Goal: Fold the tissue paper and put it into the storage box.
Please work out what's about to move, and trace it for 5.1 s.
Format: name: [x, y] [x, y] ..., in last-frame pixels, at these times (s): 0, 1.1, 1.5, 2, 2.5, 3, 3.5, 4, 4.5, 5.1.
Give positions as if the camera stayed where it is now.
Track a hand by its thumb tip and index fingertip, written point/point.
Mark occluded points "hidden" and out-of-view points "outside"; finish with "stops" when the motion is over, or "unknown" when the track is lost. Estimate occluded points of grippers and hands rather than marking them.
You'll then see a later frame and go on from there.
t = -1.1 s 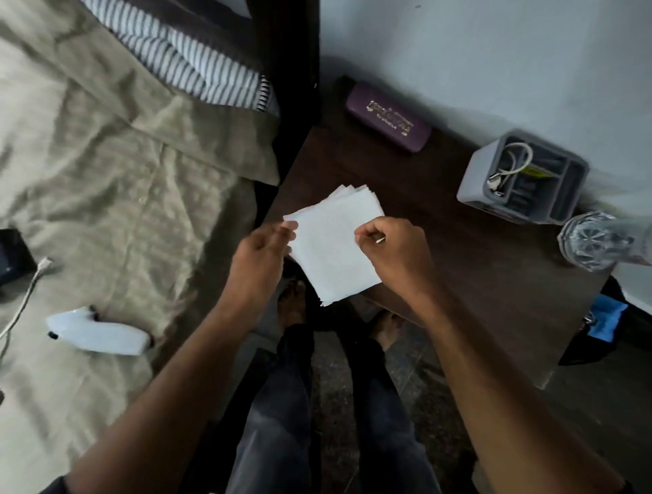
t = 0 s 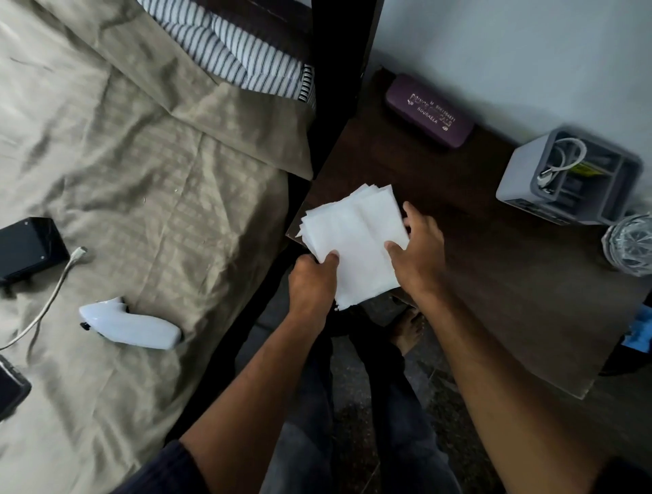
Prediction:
stack of white tissue paper: [354, 242] [397, 211] [421, 190] [452, 180] [462, 168] [501, 158] [651, 200] outside outside outside
gray compartment storage box: [570, 178] [570, 178] [570, 178] [570, 178] [570, 178] [570, 178] [570, 178] [570, 178] [590, 168] [573, 174]
left hand: [333, 250]/[331, 265] [385, 208]/[372, 198] [411, 188]/[407, 183] [423, 175]/[427, 162] [428, 165]/[434, 151] [501, 165]/[485, 160] outside/[648, 201] [651, 199]/outside outside outside
right hand: [389, 243]/[408, 204] [428, 208]/[425, 209] [456, 189]/[453, 187] [490, 192]/[482, 186] [503, 200]/[506, 192] [491, 224]/[487, 204] [577, 233]/[585, 199] outside outside [627, 199]/[631, 200]

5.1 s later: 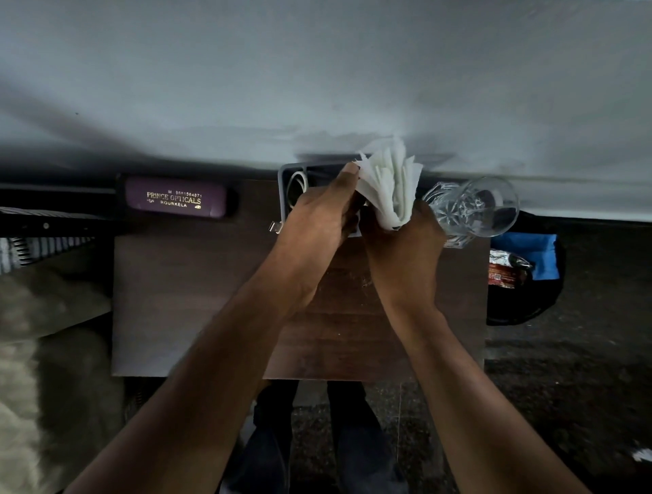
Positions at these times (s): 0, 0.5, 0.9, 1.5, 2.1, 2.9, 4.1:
stack of white tissue paper: [389, 187] [390, 188] [390, 188] [379, 190] stops
gray compartment storage box: [334, 194] [338, 201] [336, 201] [327, 198] [320, 197] stops
left hand: [355, 169]/[381, 183] [265, 169]/[287, 164] [263, 193]/[288, 221] [261, 188]/[287, 211] [254, 191]/[270, 211] [107, 194]/[107, 189] [147, 230]/[148, 216]
right hand: [368, 211]/[378, 206] [348, 220]/[385, 196] [364, 247]/[377, 217] [349, 239]/[362, 228] [357, 255]/[387, 226] [216, 245]/[240, 195] [241, 318]/[253, 262]

